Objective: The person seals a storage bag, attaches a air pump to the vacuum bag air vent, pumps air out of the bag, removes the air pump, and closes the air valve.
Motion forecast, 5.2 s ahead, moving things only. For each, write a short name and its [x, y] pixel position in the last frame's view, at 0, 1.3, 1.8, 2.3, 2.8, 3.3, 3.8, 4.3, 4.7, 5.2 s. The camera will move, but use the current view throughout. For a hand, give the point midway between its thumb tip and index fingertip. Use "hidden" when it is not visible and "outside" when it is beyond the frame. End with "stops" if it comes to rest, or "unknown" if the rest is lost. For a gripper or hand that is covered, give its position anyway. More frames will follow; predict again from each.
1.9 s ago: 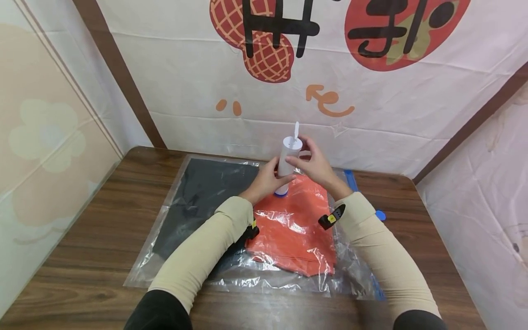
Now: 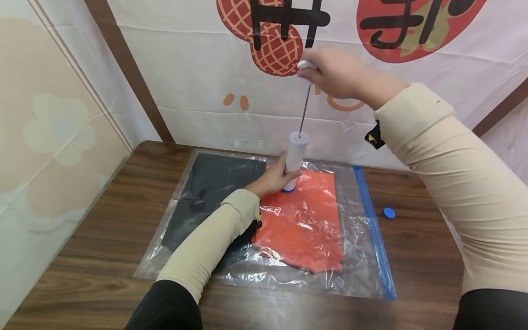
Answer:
right hand: [289, 73] [284, 129] [284, 130] [291, 97] [303, 53] [295, 73] [285, 119] [281, 132] [284, 123] [293, 75]

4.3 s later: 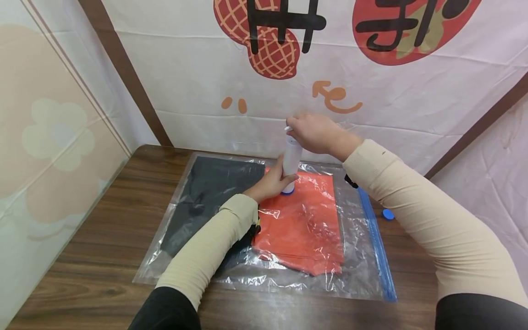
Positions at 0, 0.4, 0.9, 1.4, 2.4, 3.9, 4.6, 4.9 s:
right hand: [279, 134] [282, 126] [290, 78] [298, 56] [280, 133] [291, 64] [282, 130] [281, 134]

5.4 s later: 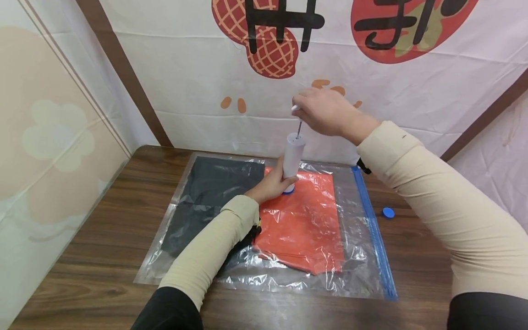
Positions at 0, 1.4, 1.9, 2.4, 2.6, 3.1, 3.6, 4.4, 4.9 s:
right hand: [286, 114] [284, 110] [281, 134] [284, 122] [287, 103] [299, 55] [292, 80] [280, 131] [283, 126]

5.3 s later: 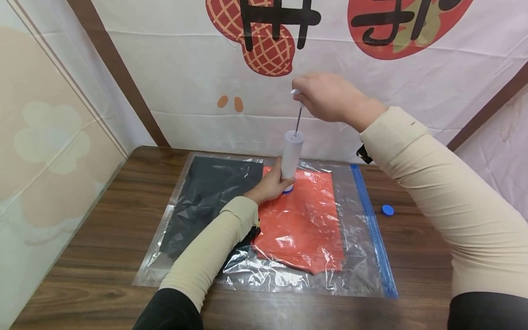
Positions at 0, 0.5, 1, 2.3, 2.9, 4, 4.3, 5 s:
right hand: [285, 98] [290, 69] [295, 53] [282, 127] [293, 71] [282, 110] [279, 129] [285, 91]

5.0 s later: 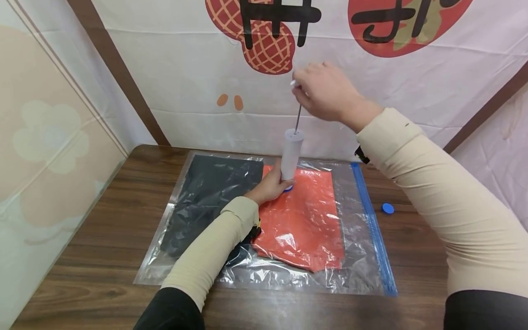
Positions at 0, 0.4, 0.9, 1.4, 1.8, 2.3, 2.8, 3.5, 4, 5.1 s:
right hand: [285, 89] [298, 45] [286, 77] [279, 126] [279, 127] [290, 74] [293, 47] [280, 120] [279, 129] [293, 51]

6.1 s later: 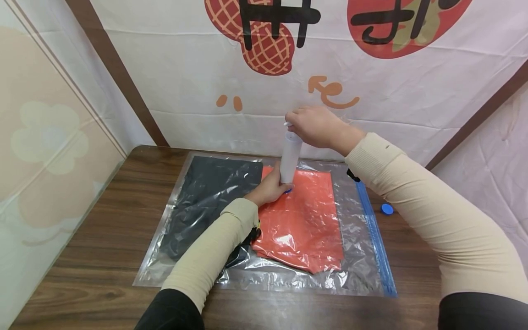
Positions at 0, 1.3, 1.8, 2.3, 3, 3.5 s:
right hand: [280, 129] [292, 63] [283, 116] [280, 130] [284, 87] [292, 41]

